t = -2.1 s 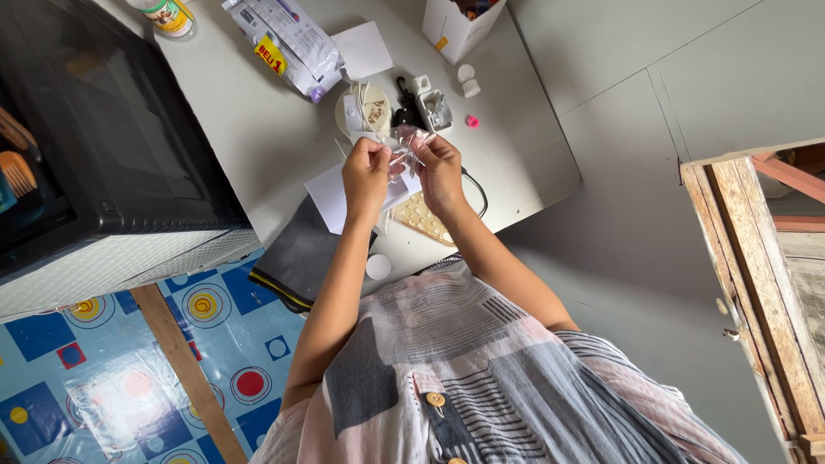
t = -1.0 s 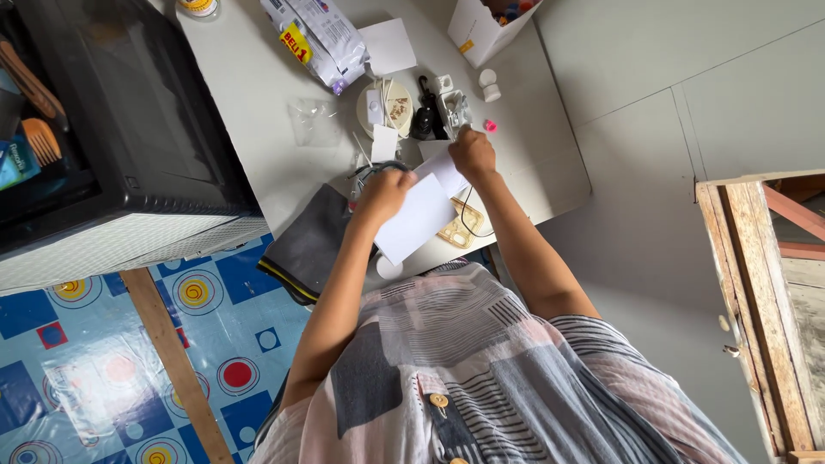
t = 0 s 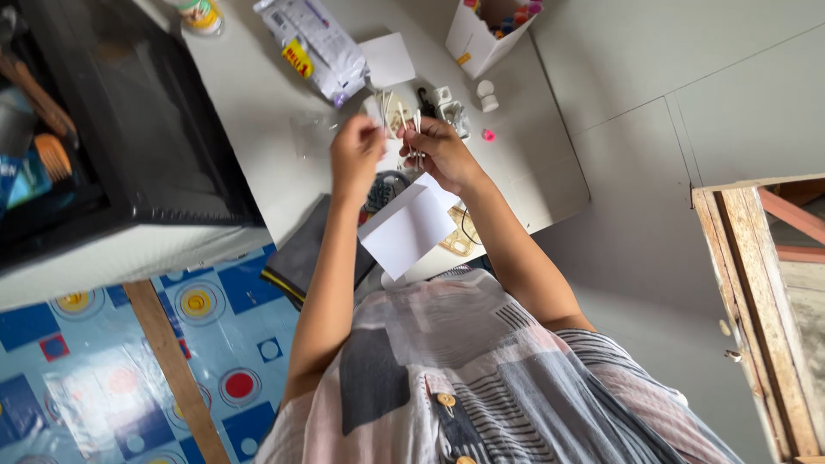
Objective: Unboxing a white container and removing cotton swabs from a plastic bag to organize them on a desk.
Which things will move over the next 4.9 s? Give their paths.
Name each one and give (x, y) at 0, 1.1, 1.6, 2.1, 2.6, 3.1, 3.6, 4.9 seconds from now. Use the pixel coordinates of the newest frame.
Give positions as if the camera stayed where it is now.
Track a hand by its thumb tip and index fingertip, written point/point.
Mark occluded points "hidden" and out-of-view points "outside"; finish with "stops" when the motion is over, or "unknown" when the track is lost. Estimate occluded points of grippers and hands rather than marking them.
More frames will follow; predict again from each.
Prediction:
bunch of cotton swabs: (416, 137) (420, 117) (383, 113) (332, 142) (380, 128) (412, 142) (426, 141) (423, 145)
small white card: (389, 155) hidden hidden hidden (409, 132) (433, 157) (445, 172) (435, 179)
left hand: (382, 129)/(380, 125) (422, 142)/(421, 158) (393, 129)/(405, 123) (347, 144)/(353, 157) (394, 130)/(378, 111) (414, 164)/(410, 159) (412, 157)/(421, 137) (411, 149)/(416, 151)
right hand: (405, 132)/(398, 135) (429, 106)/(429, 59) (410, 90)/(389, 74) (391, 148)/(390, 138) (413, 137)/(417, 116) (410, 161)/(403, 133) (426, 143)/(425, 128) (422, 147)/(416, 139)

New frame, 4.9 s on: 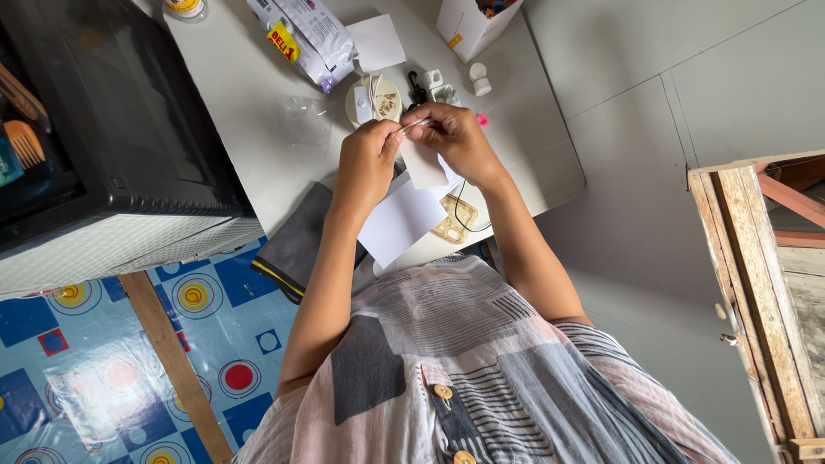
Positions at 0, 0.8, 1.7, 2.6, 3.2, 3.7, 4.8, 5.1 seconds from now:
clear plastic bag: (307, 120) (307, 120) (308, 123) (374, 113) (394, 103) (391, 134) (415, 100) (410, 112)
bunch of cotton swabs: (410, 128) (378, 154) (382, 115) (399, 99) (410, 105) (393, 112) (443, 57) (436, 65)
left hand: (398, 132)/(403, 134) (368, 148)/(375, 151) (320, 141)/(319, 140) (336, 119)/(328, 115) (392, 136)/(383, 126) (403, 144)/(399, 145) (387, 137)/(415, 120) (392, 148)/(411, 101)
right hand: (409, 129)/(402, 121) (376, 147)/(379, 146) (396, 106)/(391, 103) (425, 94)/(418, 84) (441, 104)/(436, 90) (410, 101)/(407, 94) (472, 63)/(465, 57) (460, 73)/(456, 64)

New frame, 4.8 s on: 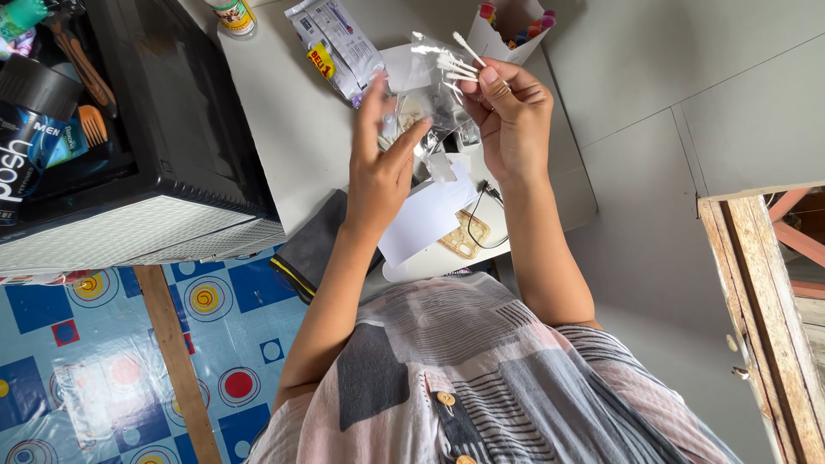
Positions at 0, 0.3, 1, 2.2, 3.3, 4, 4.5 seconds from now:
clear plastic bag: (432, 93) (427, 105) (440, 82) (436, 77) (428, 106) (428, 112) (424, 117)
bunch of cotton swabs: (460, 64) (454, 72) (457, 96) (412, 97) (443, 129) (429, 118) (425, 126)
left hand: (404, 134)/(432, 117) (408, 146)/(429, 100) (423, 140)/(436, 95) (411, 110)/(412, 111) (424, 135)/(428, 122) (420, 130)/(424, 120) (422, 136)/(421, 123)
right hand: (486, 70)/(480, 66) (476, 79)/(472, 72) (485, 99)/(476, 90) (434, 106)/(436, 110) (470, 108)/(463, 115) (449, 96)/(443, 85) (437, 112)/(442, 98)

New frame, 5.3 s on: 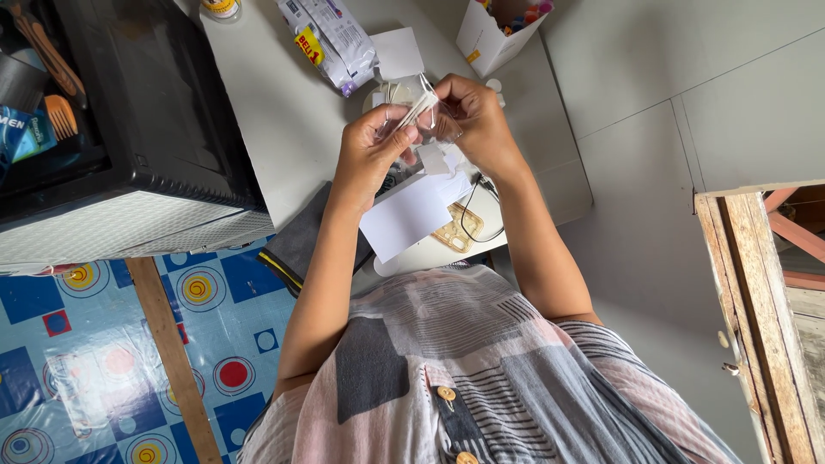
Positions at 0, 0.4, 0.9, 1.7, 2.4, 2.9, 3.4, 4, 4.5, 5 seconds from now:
clear plastic bag: (416, 113) (415, 111) (415, 118) (410, 115) (425, 136) (421, 130) (420, 138) (427, 131) (424, 120) (428, 121)
bunch of cotton swabs: (416, 111) (414, 109) (420, 104) (401, 98) (420, 112) (417, 122) (413, 129) (421, 127) (412, 114) (423, 117)
left hand: (415, 129)/(414, 117) (406, 127)/(408, 110) (412, 130)/(420, 111) (391, 110)/(400, 124) (397, 124)/(406, 106) (401, 129)/(405, 111) (396, 136)/(401, 124) (403, 139)/(404, 130) (400, 128)/(398, 117) (399, 133)/(401, 123)
right hand: (417, 116)/(430, 112) (417, 116)/(432, 104) (410, 115)/(423, 112) (471, 83)/(431, 101) (439, 109)/(435, 101) (434, 126)/(428, 104) (431, 122)/(430, 114) (439, 135)/(439, 114) (412, 150)/(414, 146) (440, 161)/(440, 111)

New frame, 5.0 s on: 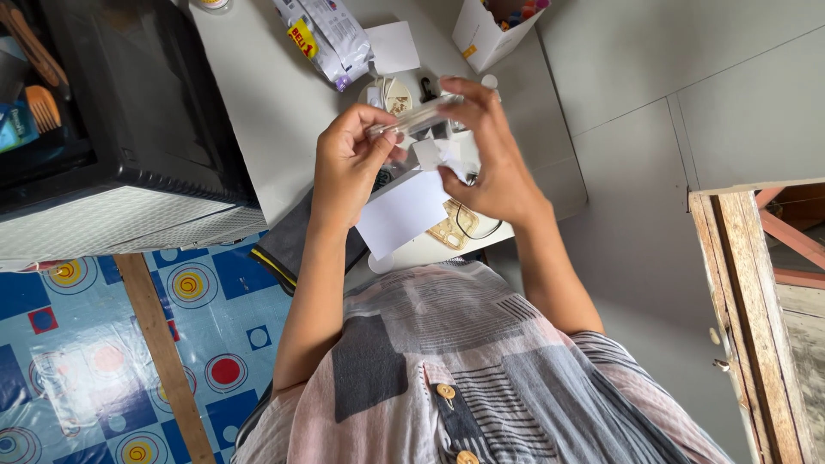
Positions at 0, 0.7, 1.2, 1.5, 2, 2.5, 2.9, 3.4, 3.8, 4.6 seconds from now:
clear plastic bag: (423, 120) (429, 132) (432, 124) (428, 128) (416, 131) (408, 134) (403, 137) (406, 132) (410, 146) (460, 163)
bunch of cotton swabs: (418, 116) (424, 142) (429, 133) (427, 131) (415, 133) (408, 134) (403, 137) (406, 132) (410, 146) (460, 163)
left hand: (393, 132)/(395, 121) (412, 146)/(423, 140) (412, 133)/(419, 128) (412, 132)/(421, 128) (390, 119)/(384, 99) (393, 124)/(389, 112) (382, 112)/(380, 119) (372, 108)/(368, 102) (397, 125)/(406, 129) (435, 153)/(430, 150)
right hand: (435, 160)/(435, 111) (446, 115)/(450, 121) (450, 107)/(453, 114) (441, 113)/(448, 119) (437, 119)/(451, 121) (423, 124)/(414, 124) (413, 128)/(409, 112) (404, 163)/(402, 127) (426, 141)/(422, 137) (473, 150)/(471, 145)

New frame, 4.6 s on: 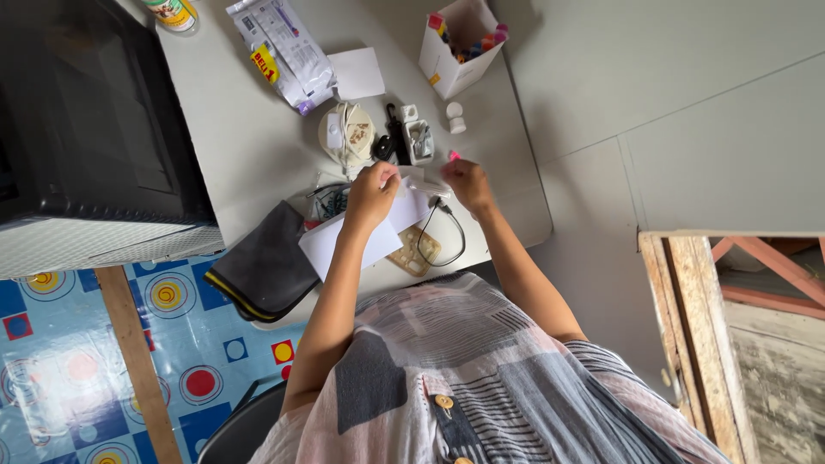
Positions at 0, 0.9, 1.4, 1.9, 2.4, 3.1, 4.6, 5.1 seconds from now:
white box of colored markers: (460, 49) (472, 15) outside stops
round cream cable reel: (347, 133) (347, 133) (347, 133) (347, 133) (347, 133) (288, 187) (291, 197) (291, 197)
wet wipes pack with yellow label: (284, 53) (284, 53) (284, 53) (284, 53) (284, 53) (284, 53) (216, 74) (253, 115)
left hand: (399, 177)/(396, 173) outside/(443, 1) outside outside/(429, 8) (361, 75)/(363, 65) (276, 161)/(282, 145) (167, 45)/(234, 71) (214, 94)/(263, 105)
right hand: (443, 173)/(441, 168) (472, 41)/(486, 17) outside (455, 51)/(453, 48) (392, 96)/(386, 85) (297, 165)/(307, 158) (263, 119)/(256, 117) (235, 115)/(294, 88)

